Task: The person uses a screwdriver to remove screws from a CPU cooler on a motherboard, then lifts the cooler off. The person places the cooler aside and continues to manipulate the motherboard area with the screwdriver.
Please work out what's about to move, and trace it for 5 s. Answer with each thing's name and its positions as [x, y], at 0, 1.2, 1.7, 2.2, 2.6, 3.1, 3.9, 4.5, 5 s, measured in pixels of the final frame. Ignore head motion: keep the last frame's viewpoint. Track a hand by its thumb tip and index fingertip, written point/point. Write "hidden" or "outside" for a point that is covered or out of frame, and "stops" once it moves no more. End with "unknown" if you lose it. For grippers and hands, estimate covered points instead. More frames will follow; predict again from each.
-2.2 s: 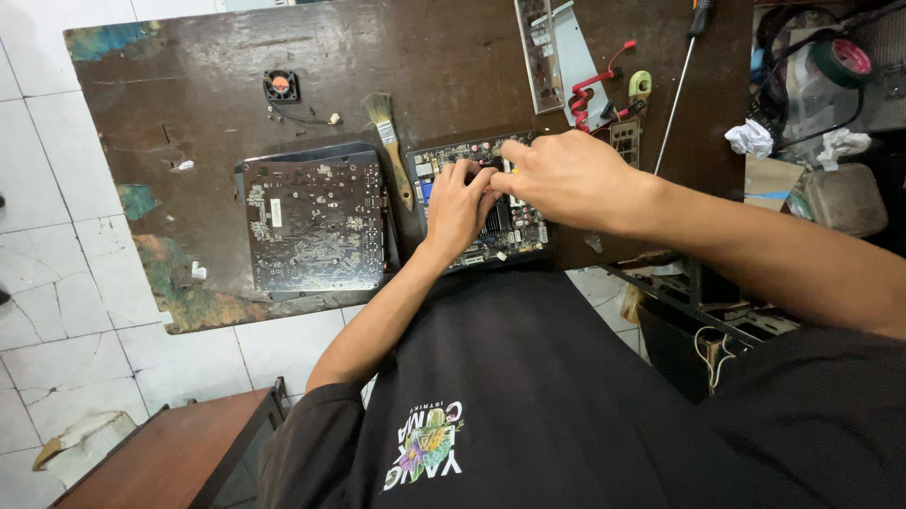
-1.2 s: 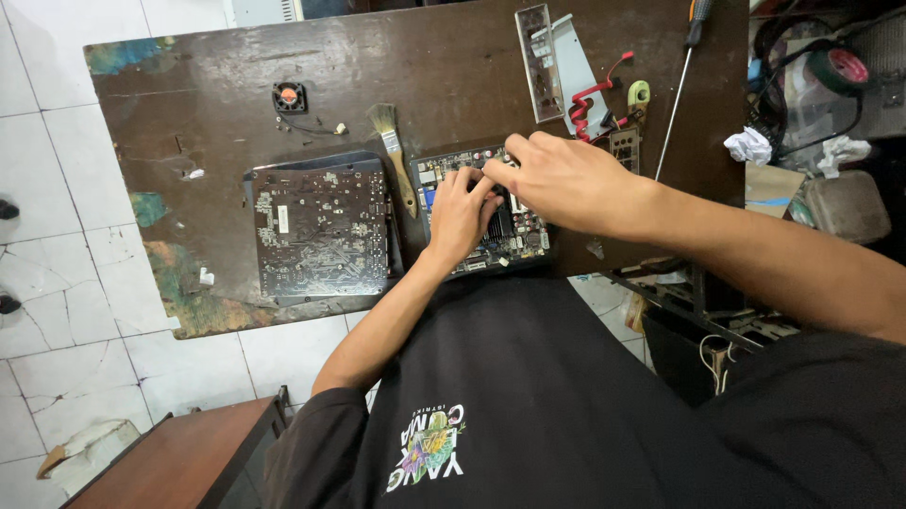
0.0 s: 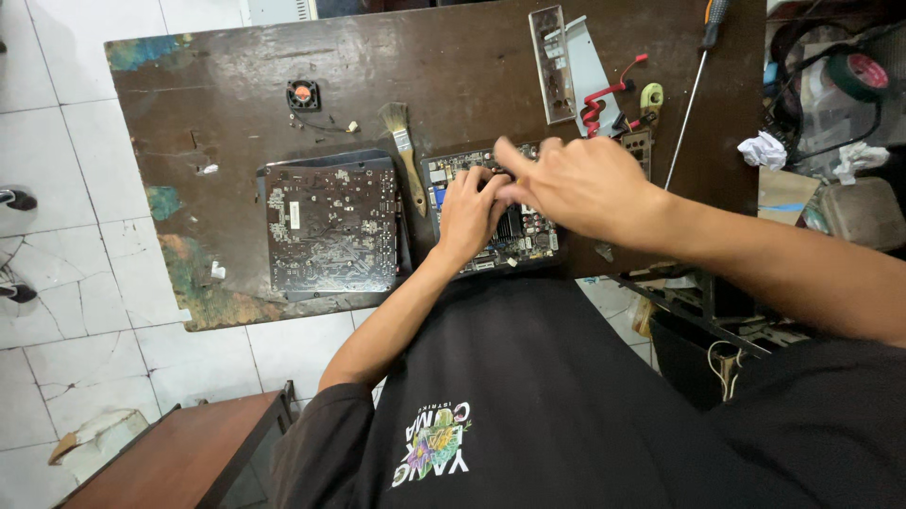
yellow and black screwdriver: hidden [525, 177] [526, 178] [526, 174] [525, 171] [528, 175] [532, 182] [552, 175] [563, 177]
left hand: [507, 203]/[506, 185] [510, 202]/[507, 182] [511, 202]/[509, 184] [510, 202]/[508, 184] [506, 204]/[501, 192] [510, 202]/[503, 189] [510, 202]/[508, 183] [511, 181]/[512, 178] [503, 177]/[507, 182]
right hand: [513, 181]/[506, 147] [540, 186]/[532, 166] [540, 185]/[534, 166] [524, 205]/[521, 180] [508, 206]/[502, 174] [539, 187]/[511, 170] [535, 187]/[526, 171] [555, 187]/[540, 153] [566, 191]/[550, 155]

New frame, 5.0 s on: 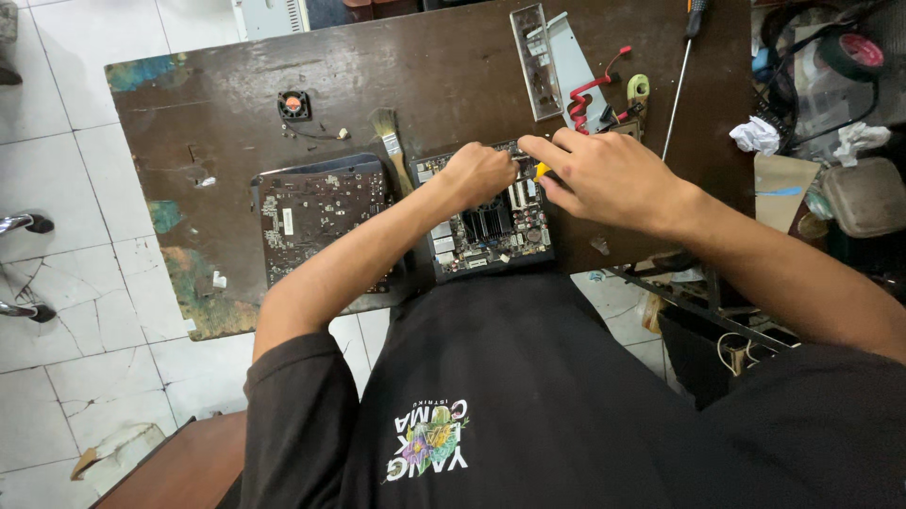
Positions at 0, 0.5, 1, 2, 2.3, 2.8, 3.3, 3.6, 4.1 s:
yellow and black screwdriver: [542, 170] [542, 174] [547, 176] [550, 178] [547, 179] [550, 152] [552, 141] [550, 146] [541, 140]
left hand: [494, 176]/[498, 181] [487, 193]/[503, 176] [494, 190]/[504, 178] [494, 188]/[496, 183] [496, 176]/[498, 180] [496, 192]/[496, 180] [493, 194]/[498, 183] [498, 188]/[494, 184] [499, 211]/[487, 172]
right hand: [546, 183]/[529, 149] [543, 182]/[529, 149] [549, 186]/[531, 149] [552, 188]/[534, 150] [548, 190]/[530, 153] [552, 166]/[558, 151] [554, 154]/[571, 153] [551, 161]/[557, 149] [495, 186]/[496, 176]

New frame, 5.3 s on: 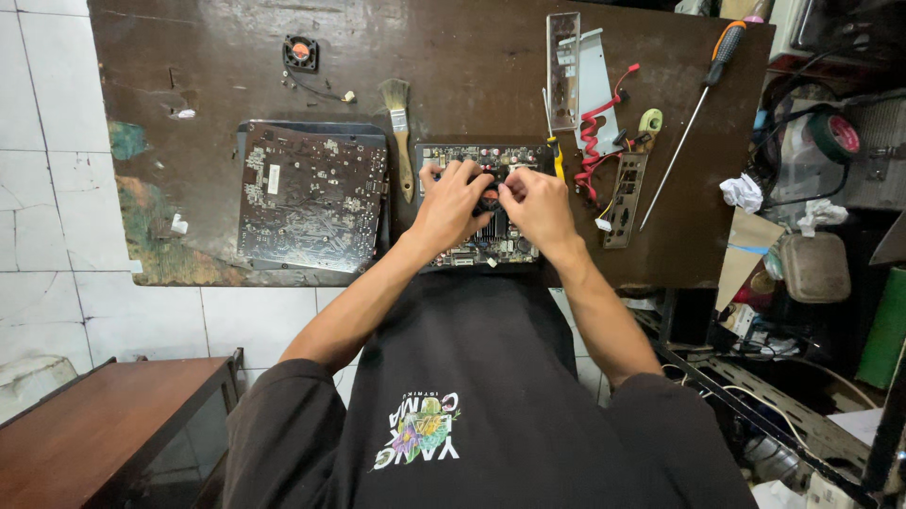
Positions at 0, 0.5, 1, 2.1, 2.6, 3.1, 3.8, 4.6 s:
left hand: [483, 219]/[487, 184] [485, 218]/[489, 186] [486, 219]/[488, 187] [487, 222]/[480, 167] [489, 223]/[470, 177] [491, 231]/[470, 185] stops

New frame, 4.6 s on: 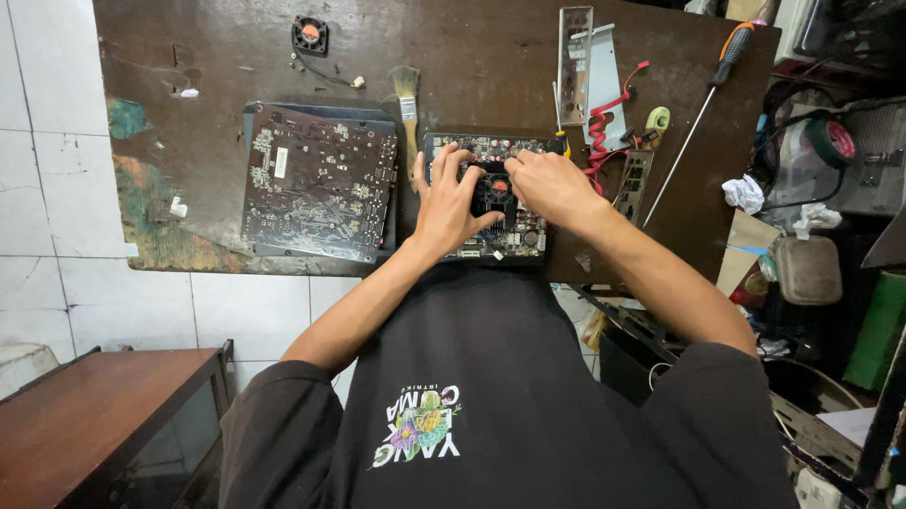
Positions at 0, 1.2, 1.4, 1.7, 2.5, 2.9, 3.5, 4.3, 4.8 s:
small metal screw: hidden hidden hidden hidden [569, 211] [531, 212] [515, 214] [510, 204] [507, 202]
left hand: [496, 220]/[481, 177] [564, 245]/[577, 221] [585, 246]/[598, 225] [589, 242]/[601, 221] [565, 211]/[576, 206] [531, 215]/[536, 209] [512, 217]/[511, 217] [492, 227]/[501, 191] [492, 228]/[502, 191]
right hand: [516, 179]/[517, 174] [603, 174]/[606, 168] [602, 177]/[607, 170] [601, 175]/[601, 176] [569, 217]/[560, 214] [533, 214]/[524, 205] [513, 222]/[516, 209] [512, 204]/[510, 199] [508, 201]/[508, 199]

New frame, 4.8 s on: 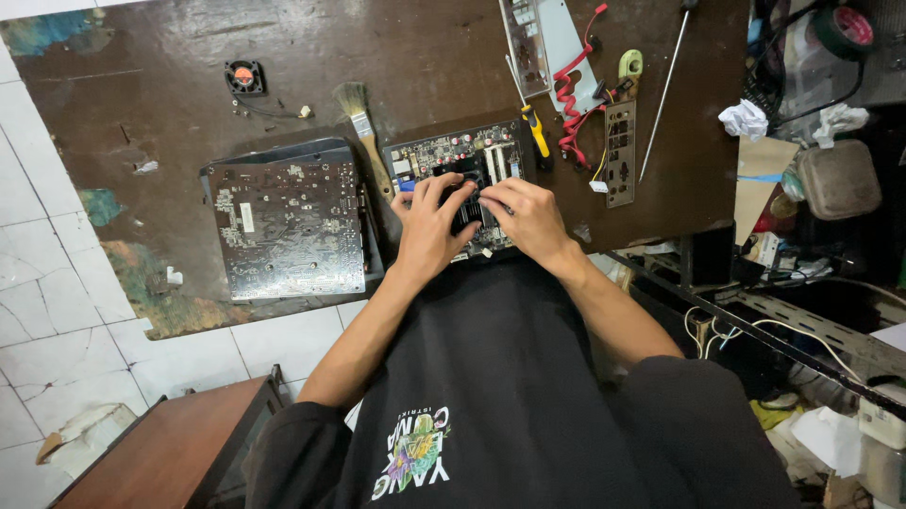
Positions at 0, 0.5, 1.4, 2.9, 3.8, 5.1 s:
yellow and black screwdriver: [532, 124] [532, 124] [532, 124] [537, 188] [528, 195] hidden
left hand: [472, 228]/[471, 190] [471, 227]/[471, 189] [474, 218]/[473, 189] [488, 209]/[480, 169] [487, 215]/[482, 178] [485, 199]/[484, 201]
right hand: [481, 199]/[480, 196] [487, 210]/[481, 204] [481, 209]/[479, 195] [540, 193]/[564, 151] [523, 196]/[546, 174] [512, 210]/[507, 190]

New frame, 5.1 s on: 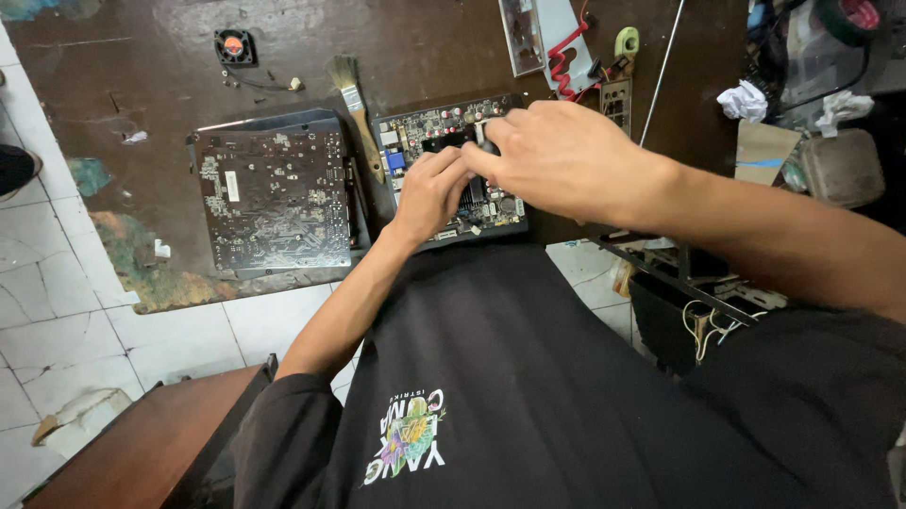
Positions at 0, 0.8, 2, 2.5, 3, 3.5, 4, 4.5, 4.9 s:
yellow and black screwdriver: hidden hidden [489, 158] [490, 165] [491, 171] [492, 177] hidden hidden hidden
left hand: [473, 170]/[473, 173] [505, 184]/[497, 156] [494, 184]/[483, 157] [494, 186]/[491, 161] [507, 205]/[501, 157] [494, 177]/[480, 168] [500, 188]/[492, 134] [492, 196]/[485, 134] [485, 184]/[480, 123]
right hand: [496, 173]/[491, 152] [486, 171]/[502, 148] [511, 191]/[508, 172] [472, 182]/[505, 180] [504, 183]/[506, 172] [489, 198]/[491, 184] [483, 172]/[503, 165] [499, 173]/[509, 173] [483, 196]/[469, 157]

